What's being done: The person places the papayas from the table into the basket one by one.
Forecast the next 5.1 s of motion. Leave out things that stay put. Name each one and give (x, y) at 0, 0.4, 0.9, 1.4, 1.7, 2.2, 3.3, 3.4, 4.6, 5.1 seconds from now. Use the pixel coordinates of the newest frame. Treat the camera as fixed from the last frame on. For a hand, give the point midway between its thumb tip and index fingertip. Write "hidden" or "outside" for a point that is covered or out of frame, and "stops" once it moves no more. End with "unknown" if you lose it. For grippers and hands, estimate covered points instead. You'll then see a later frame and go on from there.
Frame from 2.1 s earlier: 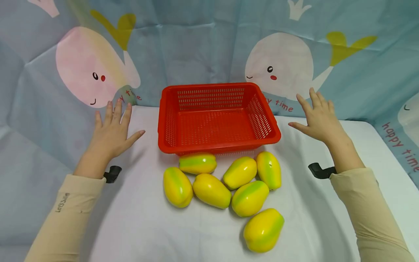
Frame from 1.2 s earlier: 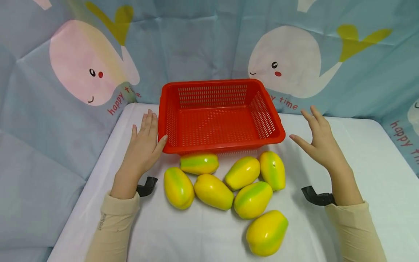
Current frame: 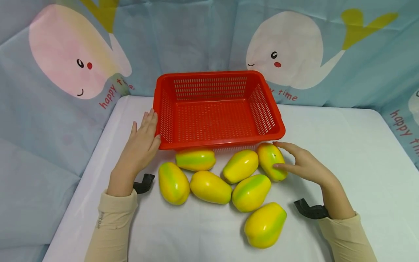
yellow-green papaya: (272, 162) (275, 159) (278, 156) (280, 153) (287, 151) (297, 146) (303, 143) (303, 143) (298, 128) (281, 120)
right hand: (271, 156) (277, 152) (275, 152) (278, 151) (284, 147) (296, 141) (303, 139) (303, 138) (297, 124) (278, 116)

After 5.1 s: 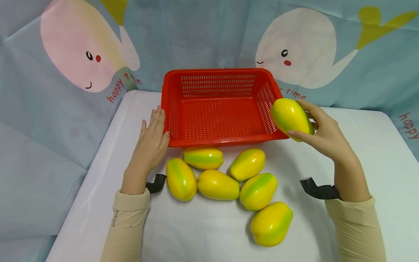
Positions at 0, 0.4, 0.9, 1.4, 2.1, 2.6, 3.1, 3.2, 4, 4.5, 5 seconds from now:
yellow-green papaya: (292, 119) (276, 115) (252, 112) (232, 115) (213, 120) (203, 126) (204, 128) (204, 128) (211, 130) stops
right hand: (289, 116) (273, 111) (248, 110) (226, 114) (207, 119) (198, 125) (199, 126) (199, 126) (202, 123) (214, 120) (241, 137)

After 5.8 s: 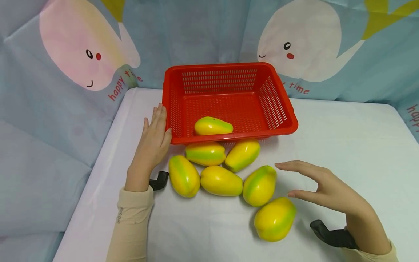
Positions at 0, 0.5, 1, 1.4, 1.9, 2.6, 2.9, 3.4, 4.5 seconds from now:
yellow-green papaya: (275, 219) (274, 219) (273, 219) (276, 223) (274, 225) (276, 225) (280, 222) (290, 216) (293, 184)
right hand: (281, 184) (281, 210) (276, 216) (275, 223) (273, 226) (274, 226) (279, 222) (288, 217) (292, 184)

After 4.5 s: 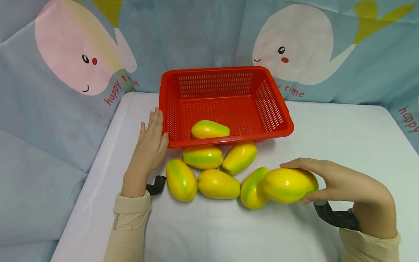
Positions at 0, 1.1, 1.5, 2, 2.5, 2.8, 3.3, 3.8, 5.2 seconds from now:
yellow-green papaya: (290, 186) (261, 135) (254, 118) (247, 114) (241, 116) (243, 117) (242, 121) (242, 121) (247, 127)
right hand: (289, 186) (261, 136) (253, 115) (245, 113) (240, 115) (240, 116) (239, 121) (239, 120) (243, 116)

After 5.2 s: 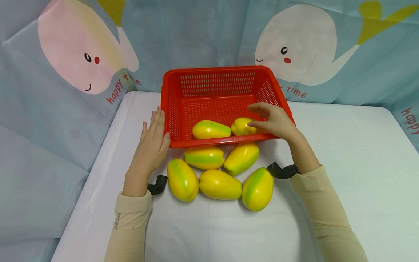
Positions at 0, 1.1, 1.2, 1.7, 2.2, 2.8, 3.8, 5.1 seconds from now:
yellow-green papaya: (258, 189) (258, 189) (258, 189) (258, 189) (257, 189) (258, 192) (262, 198) (265, 192)
right hand: (245, 116) (261, 154) (262, 159) (258, 174) (254, 179) (254, 185) (257, 198) (260, 193)

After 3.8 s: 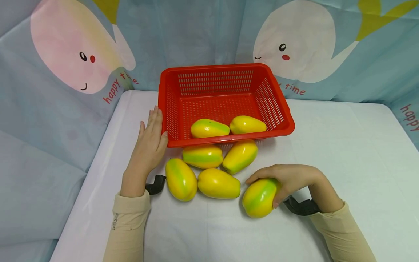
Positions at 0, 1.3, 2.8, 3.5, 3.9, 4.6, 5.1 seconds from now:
yellow-green papaya: (261, 197) (265, 191) (269, 162) (270, 137) (265, 124) (256, 108) (250, 98)
right hand: (256, 197) (259, 192) (265, 162) (268, 137) (262, 121) (253, 103) (247, 94)

